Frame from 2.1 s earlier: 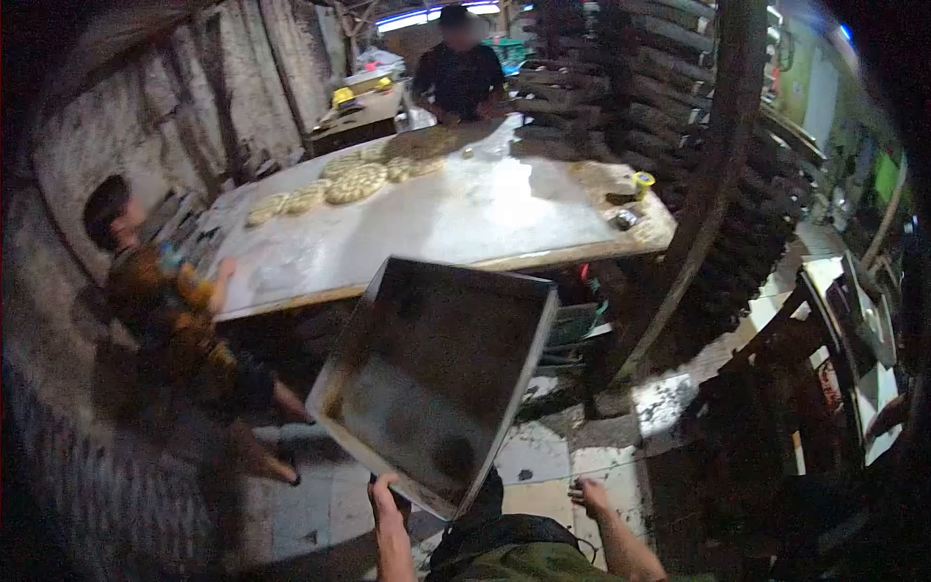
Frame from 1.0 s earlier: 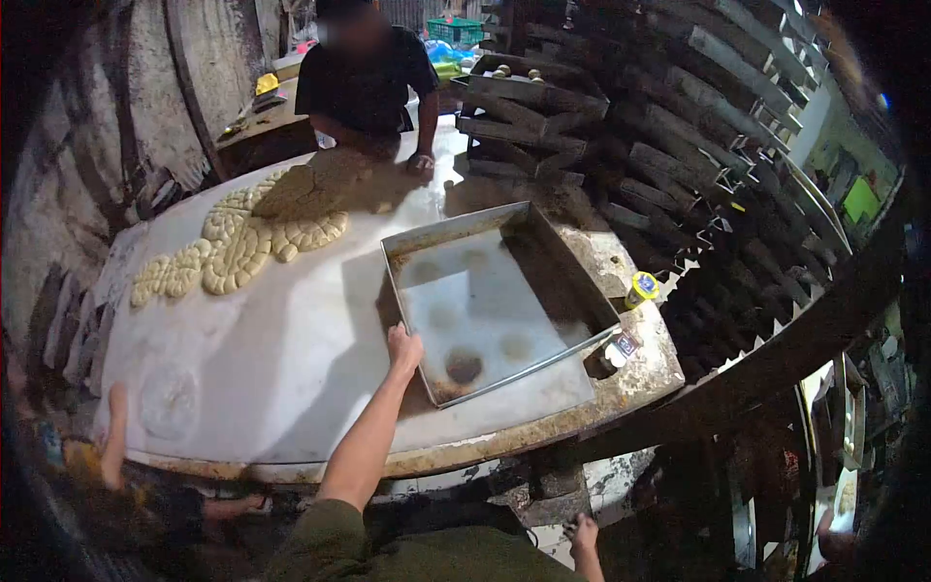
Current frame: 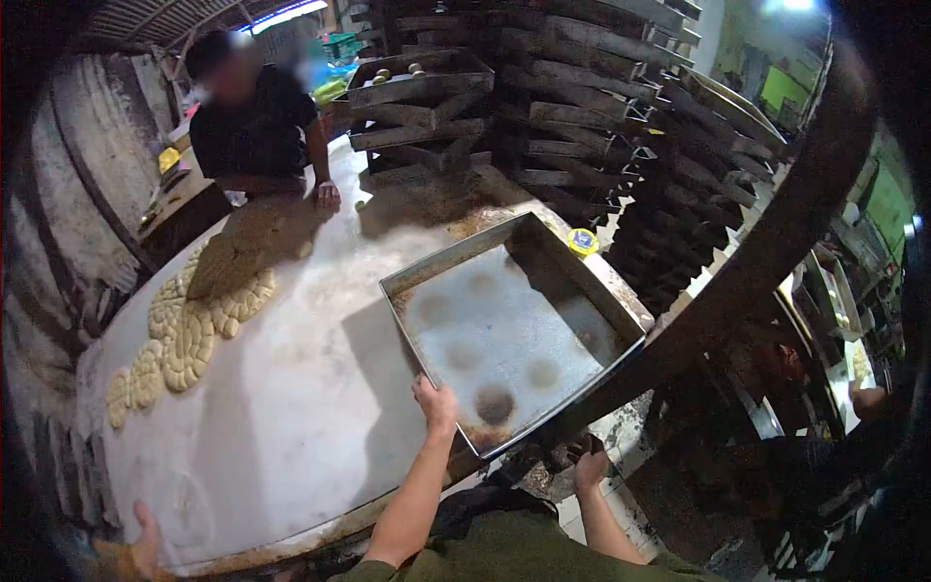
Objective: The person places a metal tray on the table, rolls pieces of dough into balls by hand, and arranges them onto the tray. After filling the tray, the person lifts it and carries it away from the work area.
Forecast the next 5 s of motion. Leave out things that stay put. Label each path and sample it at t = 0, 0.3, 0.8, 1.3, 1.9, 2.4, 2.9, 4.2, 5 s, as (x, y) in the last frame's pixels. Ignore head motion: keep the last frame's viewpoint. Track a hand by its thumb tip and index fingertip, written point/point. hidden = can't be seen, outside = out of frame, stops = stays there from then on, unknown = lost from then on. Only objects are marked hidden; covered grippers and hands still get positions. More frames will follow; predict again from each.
square metal baking tray: (509, 332) (519, 326) (509, 323) (515, 319) (531, 299) stops
small yellow-lidded cup: (580, 243) (580, 243) (580, 243) (583, 203) (517, 187) stops
left hand: (440, 381)/(433, 369) (450, 375)/(441, 362) (470, 391)/(443, 377) (486, 419)/(461, 401) (475, 427)/(455, 407) (315, 458)/(305, 452) (220, 382)/(209, 370) (361, 556)/(383, 543) (297, 522)/(305, 516)
right hand: (589, 435)/(587, 430) (591, 433)/(590, 429) (602, 214)/(616, 210) (573, 201)/(589, 185) (516, 189)/(523, 168) (388, 294)/(380, 285) (271, 265)/(287, 274) (377, 392)/(378, 407) (297, 364)/(317, 363)

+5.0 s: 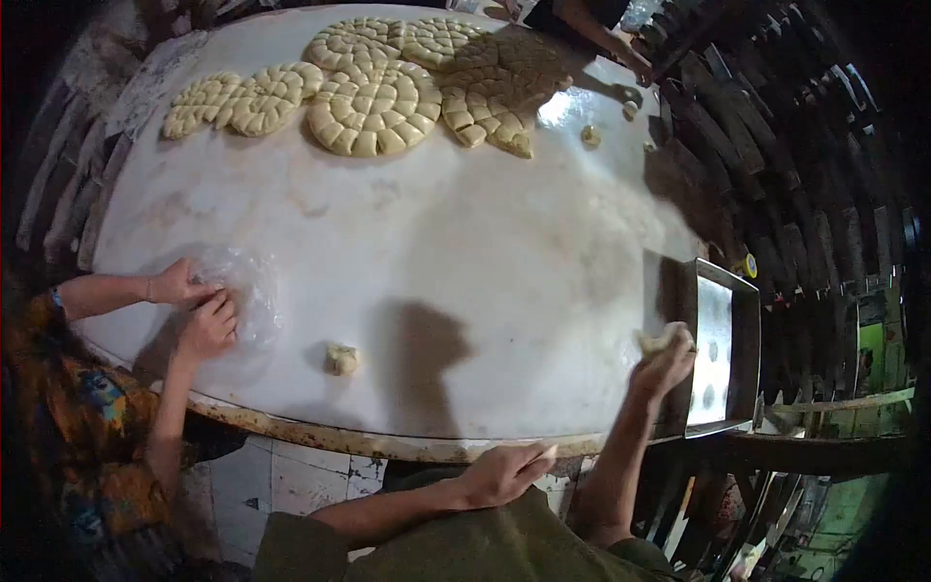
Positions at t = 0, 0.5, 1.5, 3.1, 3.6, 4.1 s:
pale dough ball: (545, 455) (518, 398) (467, 417) hidden hidden hidden
left hand: (546, 466)/(537, 454) (533, 384)/(526, 377) (490, 404)/(484, 403) unknown
right hand: (689, 322)/(683, 325) (549, 371)/(554, 370) (590, 411)/(592, 398) unknown

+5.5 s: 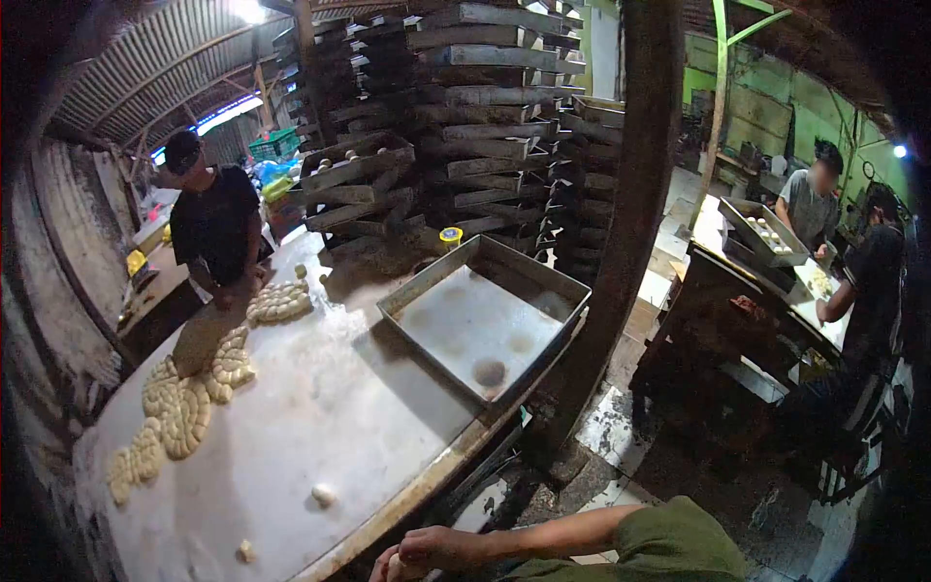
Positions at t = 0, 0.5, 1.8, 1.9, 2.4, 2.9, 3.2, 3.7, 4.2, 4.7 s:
pale dough ball: (406, 565) hidden (265, 458) (268, 478) (257, 461) (229, 480) (244, 506) (403, 443) (491, 367) hidden
left hand: (414, 572)/(402, 551) (364, 549)/(361, 537) (243, 565)/(249, 561) (243, 566)/(249, 562) (243, 578)/(243, 572) (238, 566)/(241, 559) (233, 519)/(220, 495) (402, 437)/(399, 425) (494, 370)/(492, 348) (358, 447)/(343, 440)
right hand: (414, 559)/(402, 553) (365, 537)/(363, 535) (258, 458)/(259, 457) (254, 470)/(256, 469) (246, 464)/(248, 461) (218, 480)/(223, 476) (234, 489)/(238, 492) (412, 436)/(409, 426) (534, 337)/(532, 336) (484, 374)/(472, 364)

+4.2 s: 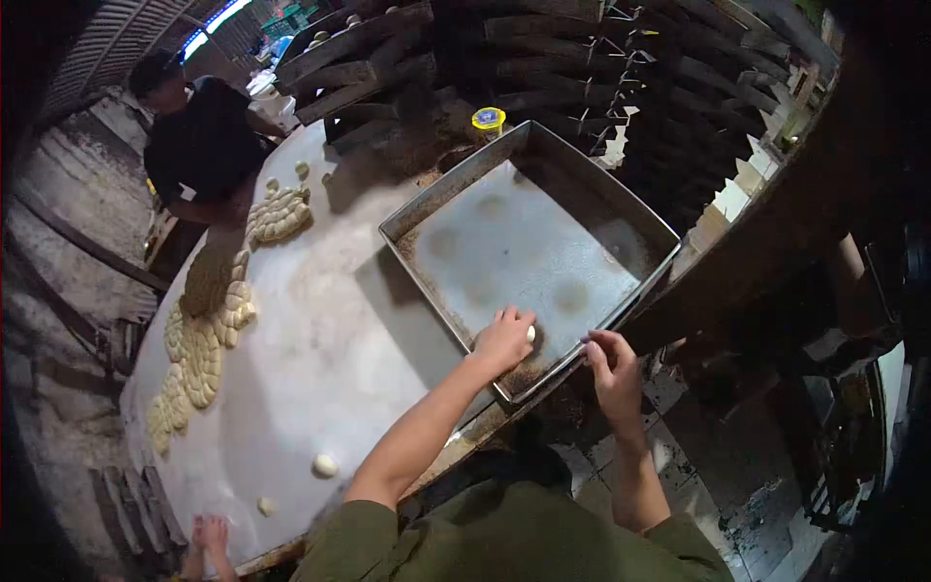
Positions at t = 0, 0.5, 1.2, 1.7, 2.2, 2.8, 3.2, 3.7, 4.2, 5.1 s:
pale dough ball: (324, 466) (324, 466) (387, 439) hidden hidden (359, 524) (317, 522) (343, 478) (406, 393) (460, 287)
left hand: (529, 345)/(531, 312) (348, 450)/(333, 433) (292, 524)/(296, 510) (315, 527)/(320, 511) (424, 538)/(427, 522) (352, 511)/(359, 502) (319, 519)/(320, 503) (339, 477)/(351, 454) (419, 397)/(419, 367) (351, 349)/(337, 320)
right hand: (589, 338)/(587, 329) (514, 346)/(501, 329) (365, 445)/(367, 444) (349, 436)/(357, 432) (401, 464)/(396, 451) (366, 526)/(353, 512) (336, 534)/(320, 522) (363, 486)/(348, 477) (429, 398)/(420, 384) (466, 287)/(457, 269)

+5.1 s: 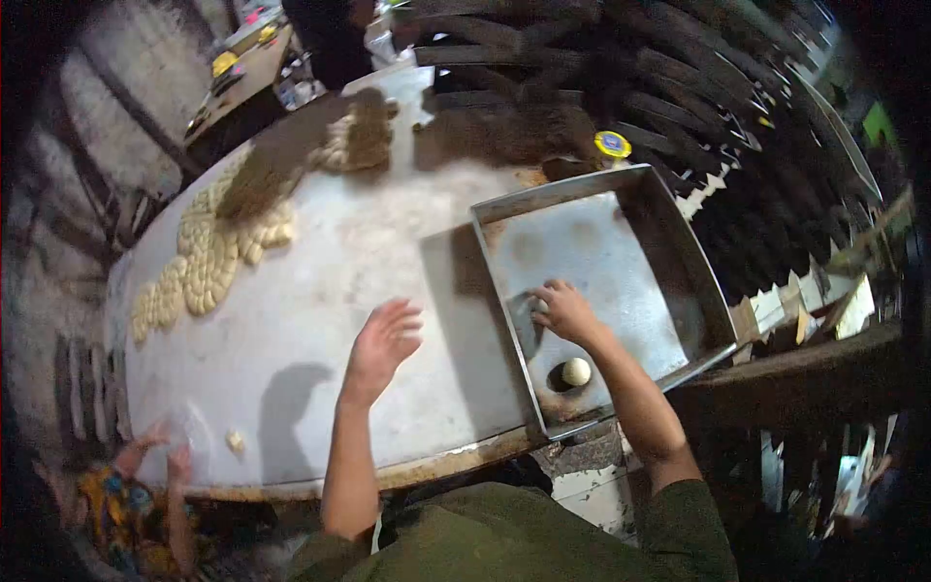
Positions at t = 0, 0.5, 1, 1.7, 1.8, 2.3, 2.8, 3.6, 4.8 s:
pale dough ball: (236, 441) (236, 441) hidden hidden hidden hidden hidden hidden (383, 432)
left hand: (419, 339)/(409, 299) (271, 479)/(271, 469) (233, 509)/(242, 504) (305, 514)/(311, 499) (317, 518)/(325, 503) (302, 504)/(314, 488) (259, 511)/(271, 496) (353, 544)/(374, 533) (381, 412)/(398, 414)
right hand: (541, 307)/(539, 285) (365, 355)/(361, 335) (289, 460)/(278, 453) (341, 430)/(334, 424) (335, 416)/(328, 409) (312, 414)/(317, 407) (360, 418)/(369, 418) (392, 439)/(396, 429) (381, 448)/(378, 422)

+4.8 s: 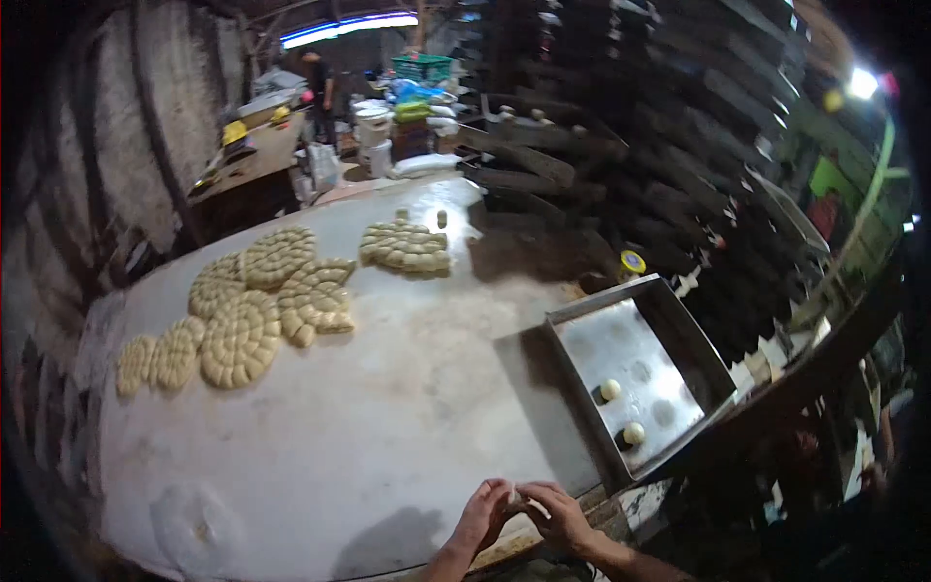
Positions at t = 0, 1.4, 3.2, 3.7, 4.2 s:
pale dough ball: (514, 498) hidden (579, 347) stops
left hand: (507, 481)/(518, 482) (295, 484)/(271, 475) unknown
right hand: (523, 508)/(523, 483) (501, 299)/(507, 302) unknown

